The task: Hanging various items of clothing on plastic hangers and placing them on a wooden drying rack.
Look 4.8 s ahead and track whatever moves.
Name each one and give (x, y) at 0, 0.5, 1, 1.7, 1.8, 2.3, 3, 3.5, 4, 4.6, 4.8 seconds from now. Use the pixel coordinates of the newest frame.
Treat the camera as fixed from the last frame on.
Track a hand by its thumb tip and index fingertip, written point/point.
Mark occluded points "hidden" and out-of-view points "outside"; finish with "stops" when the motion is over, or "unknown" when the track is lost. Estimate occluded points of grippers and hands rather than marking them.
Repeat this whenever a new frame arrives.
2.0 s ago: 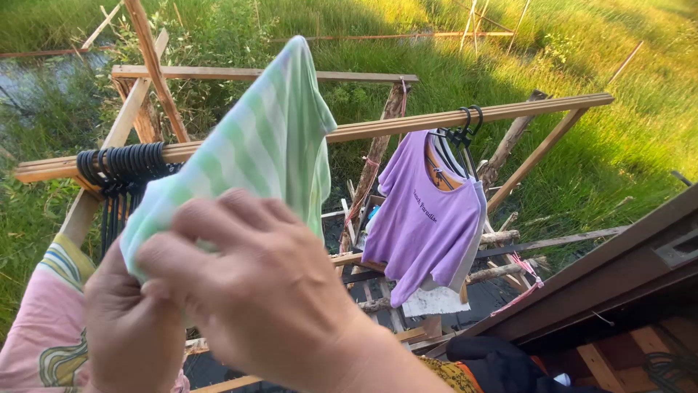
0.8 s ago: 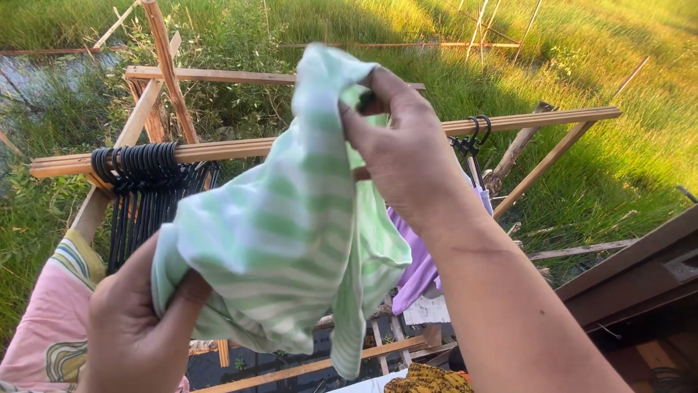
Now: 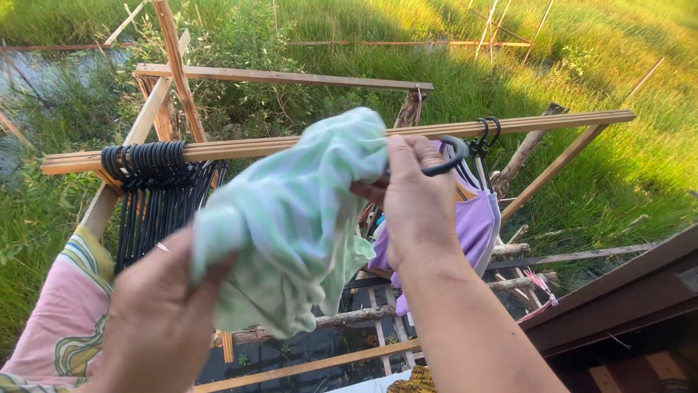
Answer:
green and white striped shirt: (289, 224) (326, 236) (290, 303) (247, 221) (241, 215) (257, 206) (242, 183) (267, 207) (289, 217) (262, 191) (286, 197)
black plastic hanger: (436, 167) (430, 160) (329, 184) (156, 90) (159, 86) (155, 48) (132, 47) (230, 45) (363, 33) (263, 163) (270, 191)
left hand: (230, 258)/(244, 218) (141, 226)/(91, 167) (210, 256)/(218, 237) (134, 217)/(153, 213) (139, 213)/(157, 212) (145, 205)/(163, 194) (147, 192)/(153, 184) (178, 200)/(200, 190) (80, 147)/(107, 151) (35, 165)/(72, 154) (53, 119)/(82, 104)
right hand: (389, 135)/(374, 142) (372, 136)/(366, 163) (337, 180)/(343, 160) (324, 203)/(334, 196) (287, 244)/(290, 235) (383, 184)/(396, 187) (306, 339)/(305, 329) (356, 133)/(389, 71) (425, 130)/(431, 128) (466, 99)/(464, 105) (457, 112)/(458, 112)

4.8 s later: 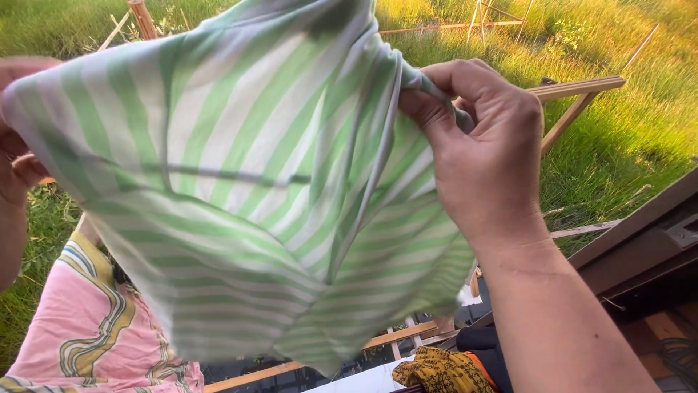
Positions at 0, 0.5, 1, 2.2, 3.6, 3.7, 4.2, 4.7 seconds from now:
green and white striped shirt: (251, 180) (268, 251) (267, 247) (233, 173) (230, 208) (234, 201) (266, 205) (252, 242)
black plastic hanger: (234, 175) (251, 140) (278, 107) hidden (135, 21) (104, 14) (167, 34) (205, 67)
left hand: (28, 111)/(60, 98) (108, 145)/(114, 166) (187, 200)/(195, 190) (78, 154)/(90, 153) (87, 137)/(100, 127) (75, 127)/(91, 122) (79, 121)/(101, 109) (128, 148)/(146, 132)
right hand: (405, 89)/(408, 89) (366, 192)/(352, 188) (369, 174)/(368, 163) (545, 117)/(537, 124) (327, 232)/(331, 220) (365, 174)/(374, 158) (494, 46)/(482, 54) (405, 89)/(394, 101)

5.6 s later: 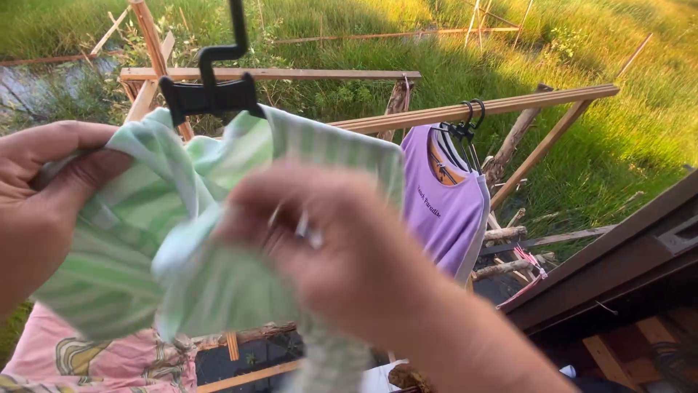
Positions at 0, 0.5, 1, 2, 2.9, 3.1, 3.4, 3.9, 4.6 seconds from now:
green and white striped shirt: (207, 235) (252, 232) (280, 202) (301, 271) (280, 233) (267, 211) (261, 254) (279, 225) (286, 246)
black plastic hanger: (213, 98) (223, 131) (263, 132) (280, 138) (232, 97) (215, 85) (222, 108) (223, 100) (252, 68)
right hand: (243, 232)/(239, 223) (365, 174)/(361, 180) (424, 103)/(415, 154) (388, 166)/(390, 180) (450, 116)/(440, 140) (281, 267)/(268, 263) (358, 164)/(364, 147) (408, 114)/(414, 119) (348, 123)/(367, 144)

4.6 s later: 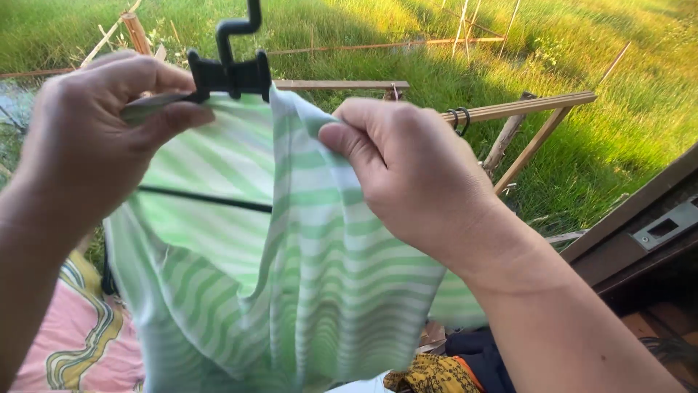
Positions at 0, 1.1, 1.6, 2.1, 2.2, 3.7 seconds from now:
green and white striped shirt: (273, 257) (259, 225) (244, 273) (225, 254) (226, 259) (215, 230)
black plastic hanger: (229, 82) (305, 63) (198, 175) (288, 82) (296, 81) (161, 1)
left hand: (202, 113)/(192, 88) (74, 124)/(104, 92) (74, 148)/(132, 126) (29, 71)/(73, 66) (26, 79)/(78, 93) (40, 86)/(46, 104)
right hand: (327, 132)/(347, 152) (377, 119)/(384, 141) (310, 192)/(307, 194) (369, 156)/(359, 179) (376, 154)/(366, 180) (393, 88)/(391, 91)

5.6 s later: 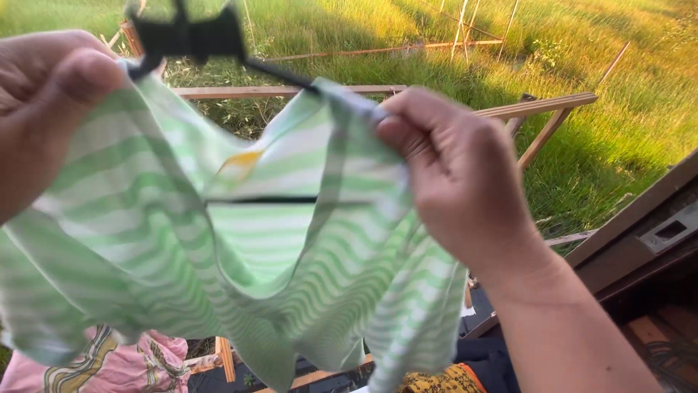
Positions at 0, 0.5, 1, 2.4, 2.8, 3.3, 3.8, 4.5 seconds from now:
green and white striped shirt: (245, 240) (278, 244) (268, 251) (261, 273) (297, 259) (315, 278) (266, 248) (258, 292)
black plastic hanger: (191, 42) (282, 11) (262, 41) (263, 86) (356, 73) (356, 102) (260, 193) (244, 216)
left hand: (81, 53)/(117, 106) (78, 98)/(109, 90) (116, 103)/(127, 114) (129, 142)/(131, 150) (147, 218)/(168, 202) (190, 259)/(166, 229) (312, 267)/(326, 257) (259, 252)/(261, 252)
right hand: (380, 123)/(372, 135) (452, 99)/(442, 109) (465, 95)/(449, 124) (410, 172)/(401, 185) (467, 167)/(466, 182) (453, 182)/(461, 191) (326, 264)/(334, 258) (244, 344)/(262, 304)

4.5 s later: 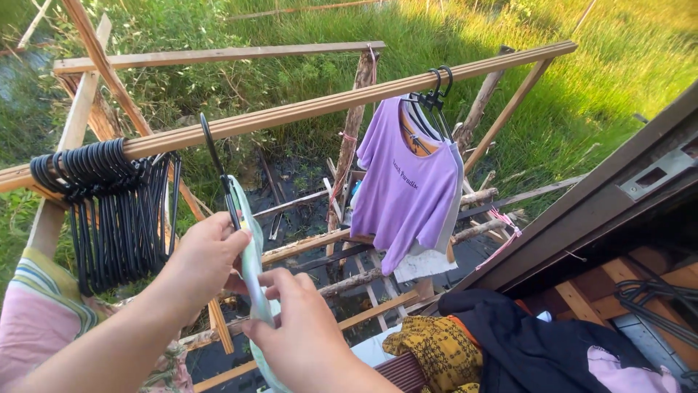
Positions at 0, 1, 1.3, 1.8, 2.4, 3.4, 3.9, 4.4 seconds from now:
green and white striped shirt: (253, 273) (245, 271) (249, 279) (296, 266) (356, 199) (399, 177) (393, 184) (393, 184)
black plastic hanger: (228, 194) (207, 157) (220, 169) (283, 155) (377, 111) (419, 108) (416, 102) (416, 102)
left hand: (250, 232)/(252, 232) (216, 172)/(217, 167) (229, 192)/(220, 180) (299, 179)/(280, 171) (393, 158)/(387, 160) (411, 170)/(414, 170) (321, 321)/(332, 328) (412, 326)/(415, 335)
right hand: (246, 329)/(260, 285) (213, 209)/(215, 203) (220, 222)/(230, 219) (286, 207)/(291, 214) (370, 161)/(372, 170) (382, 188)/(382, 182) (323, 343)/(327, 337) (548, 371)/(560, 363)

